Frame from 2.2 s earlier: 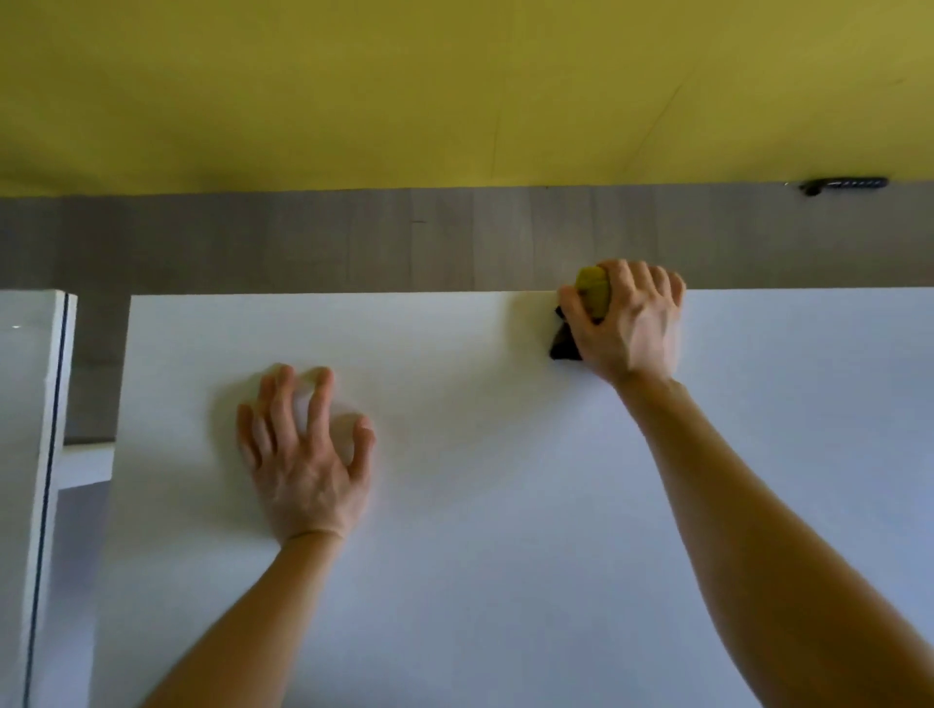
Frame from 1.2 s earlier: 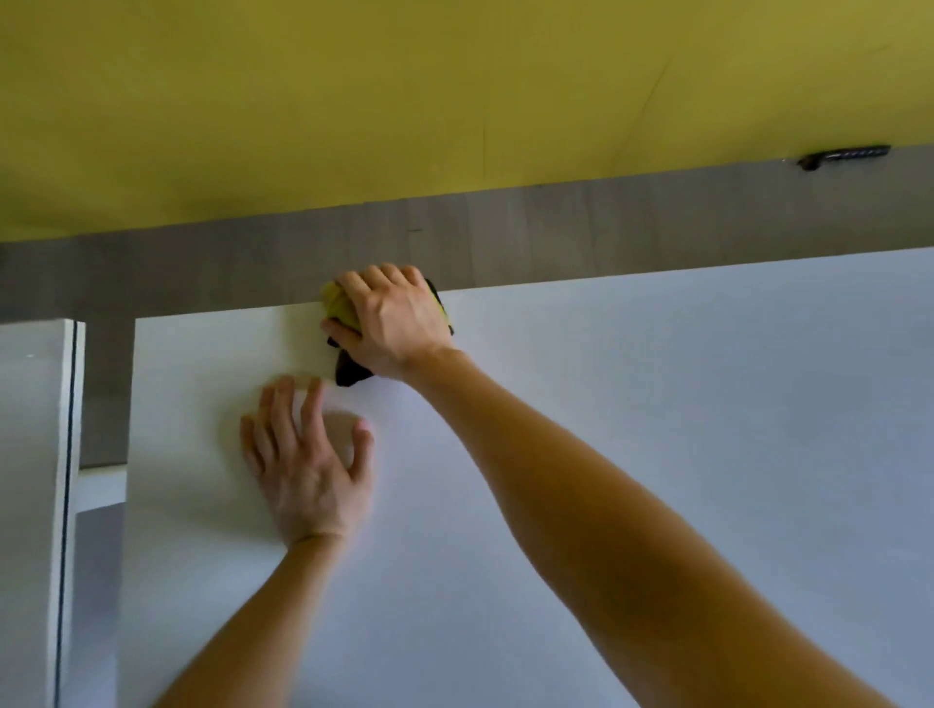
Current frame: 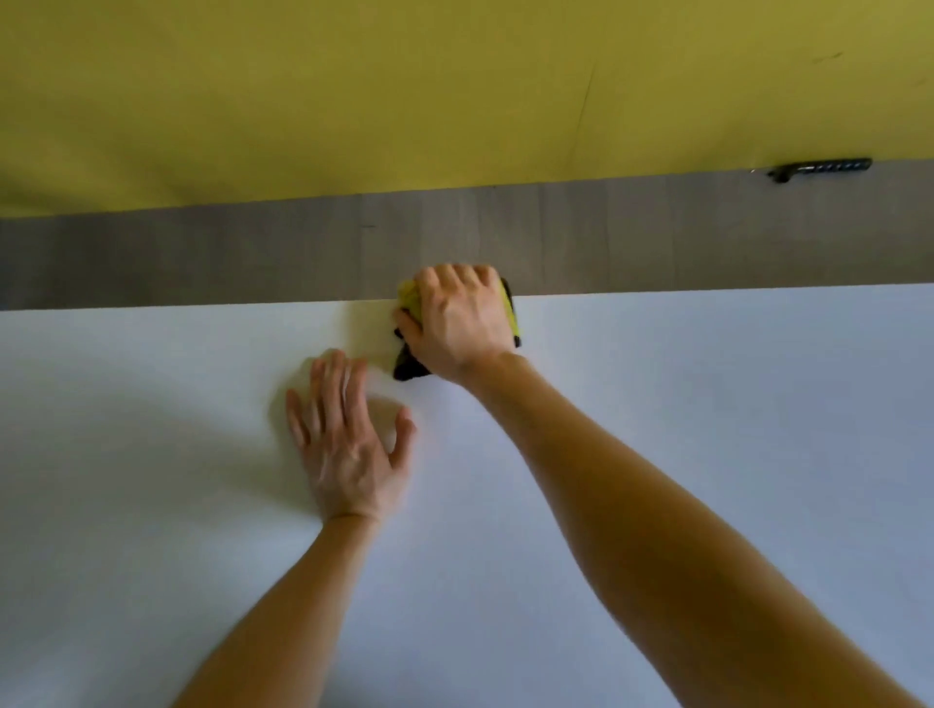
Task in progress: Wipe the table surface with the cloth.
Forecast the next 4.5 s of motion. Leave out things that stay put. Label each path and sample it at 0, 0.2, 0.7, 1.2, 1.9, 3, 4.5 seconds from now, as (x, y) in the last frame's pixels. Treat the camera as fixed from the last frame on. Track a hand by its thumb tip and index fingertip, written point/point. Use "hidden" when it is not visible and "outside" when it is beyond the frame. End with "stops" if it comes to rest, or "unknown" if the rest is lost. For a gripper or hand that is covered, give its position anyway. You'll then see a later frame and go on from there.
yellow and black cloth: (450, 321) (445, 325) (403, 326) (698, 305) (870, 309) (833, 317) outside
left hand: (395, 406)/(348, 360) (395, 406)/(342, 363) (390, 405)/(339, 370) (396, 403)/(393, 355) (624, 397)/(592, 345) (619, 400)/(567, 353) (929, 401)/(861, 353)
right hand: (400, 306)/(429, 297) (397, 317)/(420, 294) (351, 310)/(379, 306) (667, 281)/(691, 286) (833, 285)/(849, 289) (804, 294)/(816, 274) outside

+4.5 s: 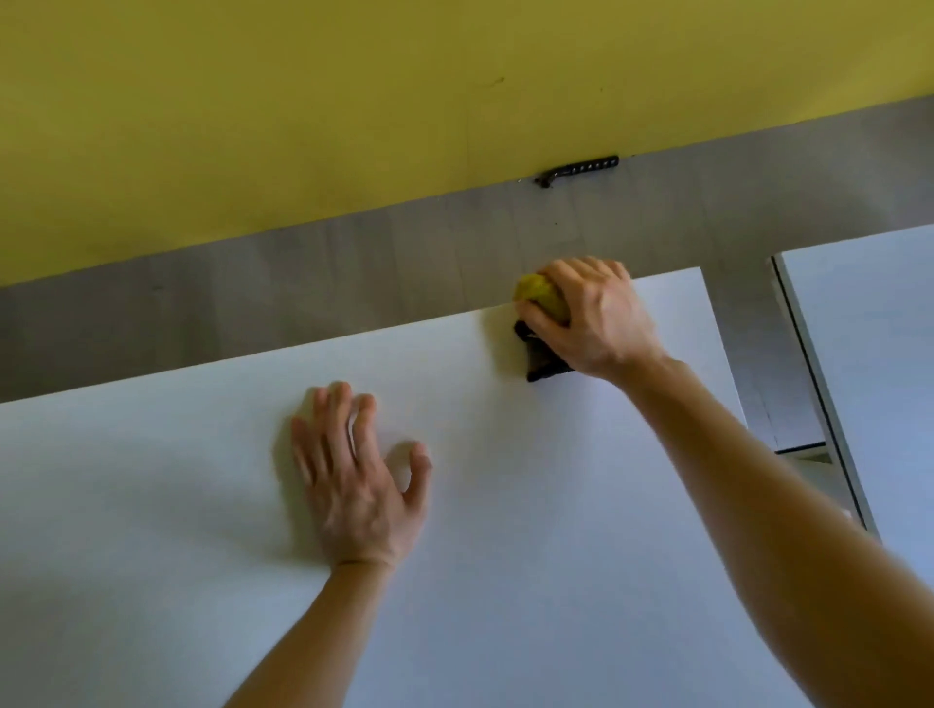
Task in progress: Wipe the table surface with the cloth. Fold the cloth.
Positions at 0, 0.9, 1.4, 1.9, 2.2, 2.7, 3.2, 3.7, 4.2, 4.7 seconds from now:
yellow and black cloth: (562, 321) (439, 341) (668, 288) (589, 313) (674, 299) (821, 506) outside outside outside outside
left hand: (408, 437)/(358, 400) (403, 438)/(349, 401) (467, 473)/(477, 414) (467, 474)/(476, 415) (468, 475)/(477, 415) (467, 474)/(478, 414) outside outside outside outside
right hand: (525, 304)/(546, 293) (382, 321)/(418, 322) (660, 252)/(681, 260) (547, 290)/(562, 285) (673, 276)/(702, 257) (840, 480)/(861, 460) outside outside outside outside

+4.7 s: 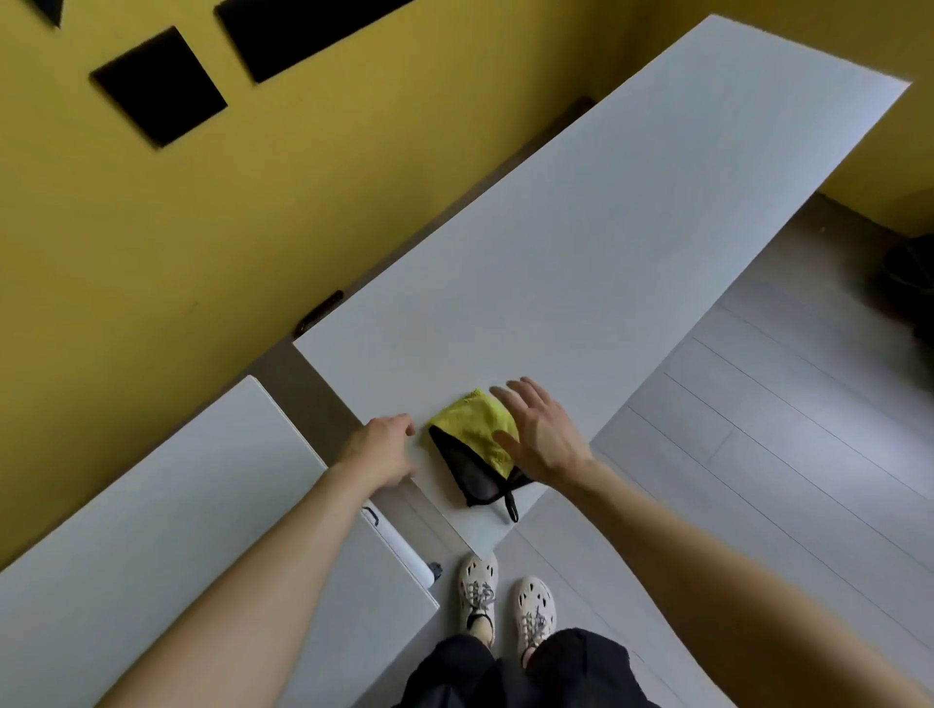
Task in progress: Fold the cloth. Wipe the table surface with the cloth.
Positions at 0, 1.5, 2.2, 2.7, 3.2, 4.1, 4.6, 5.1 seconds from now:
yellow and black cloth: (482, 445) (552, 329) (466, 460) (438, 423) (423, 330) (415, 283) (357, 336) (336, 337)
left hand: (419, 470)/(413, 431) (422, 455)/(396, 358) (418, 458)/(397, 368) (359, 398)/(323, 340) (345, 389)/(304, 325) (333, 391)/(274, 370) (300, 412)/(270, 384) (278, 418)/(246, 395)
right hand: (494, 430)/(496, 386) (522, 335)/(542, 299) (440, 466)/(450, 419) (415, 434)/(412, 389) (398, 337)/(407, 300) (392, 290)/(402, 259) (346, 346)/(329, 315) (331, 350)/(305, 323)

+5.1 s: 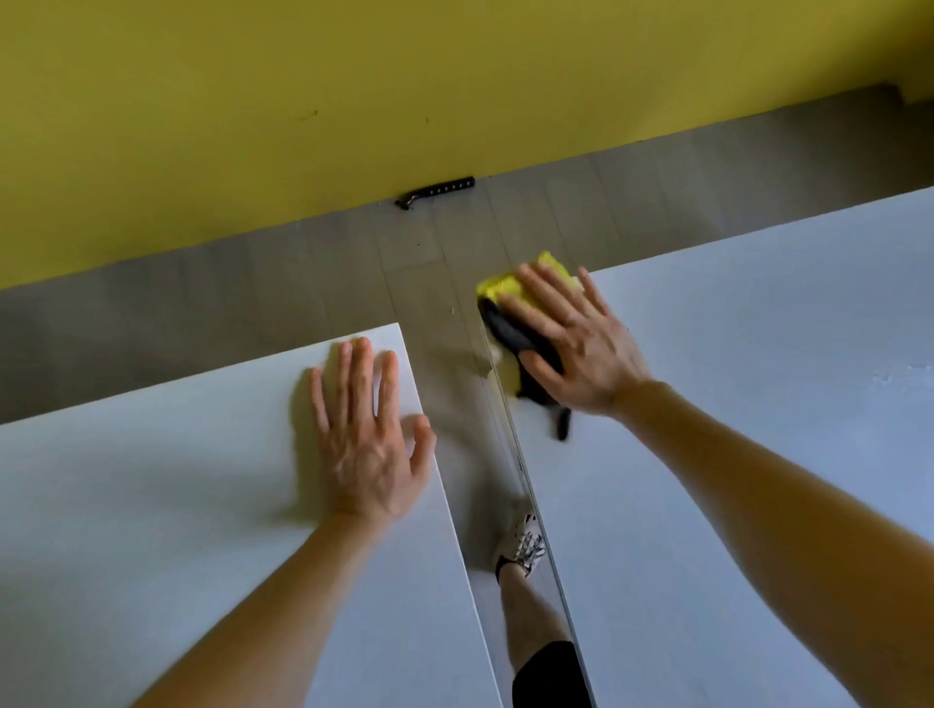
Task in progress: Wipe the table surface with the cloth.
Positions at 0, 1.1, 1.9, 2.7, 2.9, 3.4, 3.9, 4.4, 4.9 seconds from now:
yellow and black cloth: (543, 328) (546, 460) (622, 333) (577, 447) (608, 612) (750, 629) (794, 560) (792, 425) (763, 307)
left hand: (410, 407)/(380, 350) (407, 410)/(378, 352) (474, 543)/(398, 418) (474, 566)/(409, 416) (480, 561)/(465, 442) (630, 608)/(669, 456) (624, 597)/(662, 447) (636, 481)/(606, 429) (614, 458)/(598, 411)
right hand: (524, 342)/(509, 281) (512, 479)/(517, 408) (593, 347)/(595, 283) (539, 453)/(566, 389) (573, 632)/(582, 554) (696, 626)/(754, 567) (744, 557)/(796, 492) (744, 437)/(769, 365) (731, 318)/(741, 254)

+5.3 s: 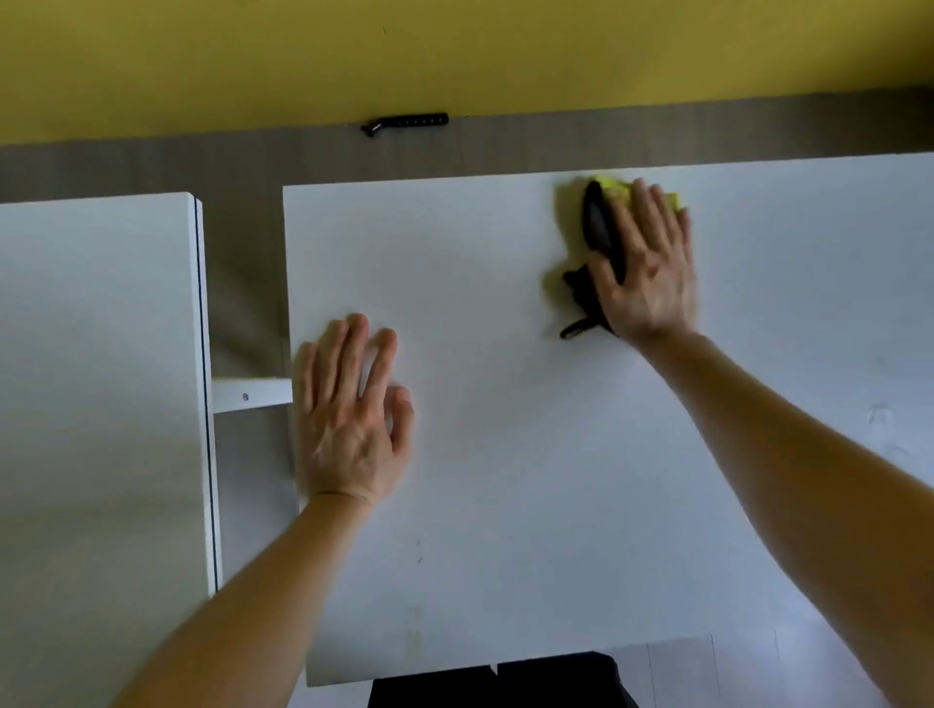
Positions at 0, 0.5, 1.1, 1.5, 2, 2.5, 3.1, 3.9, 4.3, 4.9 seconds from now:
yellow and black cloth: (628, 251) (621, 208) (699, 214) (448, 284) (699, 225) (786, 224) (648, 291) (795, 333) (777, 392) (662, 458)
left hand: (395, 382)/(379, 326) (393, 383)/(377, 327) (393, 381)/(379, 328) (396, 380)/(378, 332) (546, 365)/(533, 309) (548, 367)/(535, 312) (543, 365)/(537, 313) (540, 364)/(534, 316) (543, 364)/(539, 314) (440, 468)/(457, 309)
right hand: (591, 251)/(612, 188) (593, 215)/(616, 151) (667, 217)/(694, 159) (415, 322)/(390, 256) (646, 244)/(658, 172) (729, 211)/(763, 162) (605, 314)/(606, 246) (747, 329)/(783, 276) (741, 388)/(766, 331) (599, 439)/(650, 385)

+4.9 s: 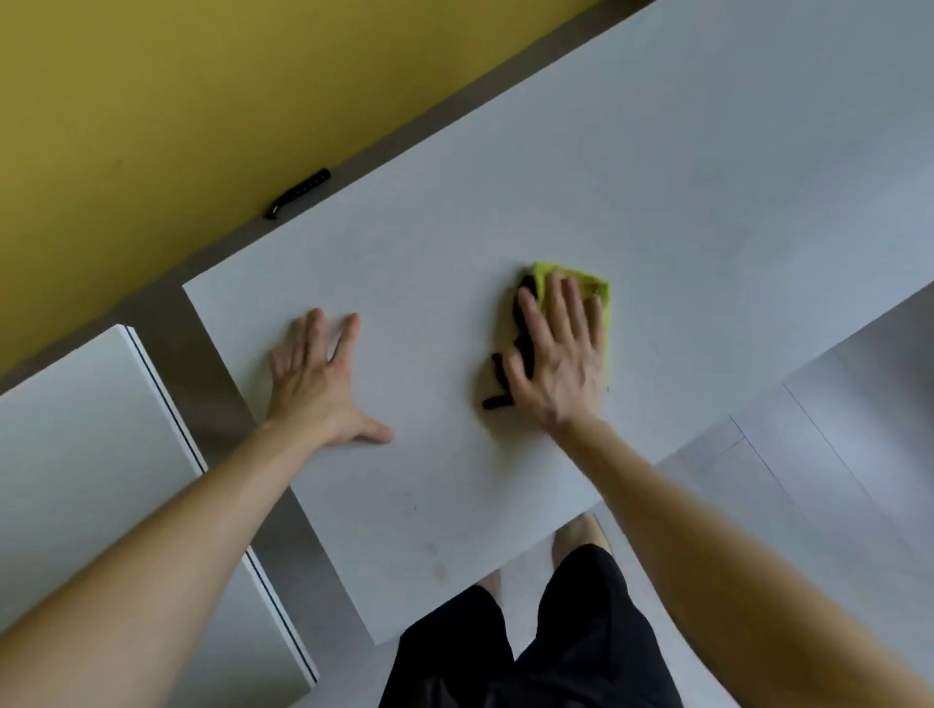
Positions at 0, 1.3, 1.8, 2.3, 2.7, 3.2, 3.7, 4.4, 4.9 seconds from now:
yellow and black cloth: (560, 336) (535, 179) (625, 320) (627, 388) (642, 384) (735, 280) (729, 179) (616, 209) (578, 169)
left hand: (399, 431)/(352, 305) (391, 438)/(328, 303) (386, 445)/(326, 307) (545, 303)/(531, 264) (592, 271)/(581, 227) (583, 267)/(579, 225) (578, 268)/(578, 225) (558, 263)/(510, 218) (560, 261)/(512, 215)
right hand: (508, 347)/(524, 286) (501, 193)/(503, 139) (592, 332)/(601, 274) (594, 397)/(605, 339) (607, 410)/(612, 350) (686, 286)/(715, 235) (681, 197)/(698, 143) (611, 245)/(580, 201) (582, 205)/(545, 166)

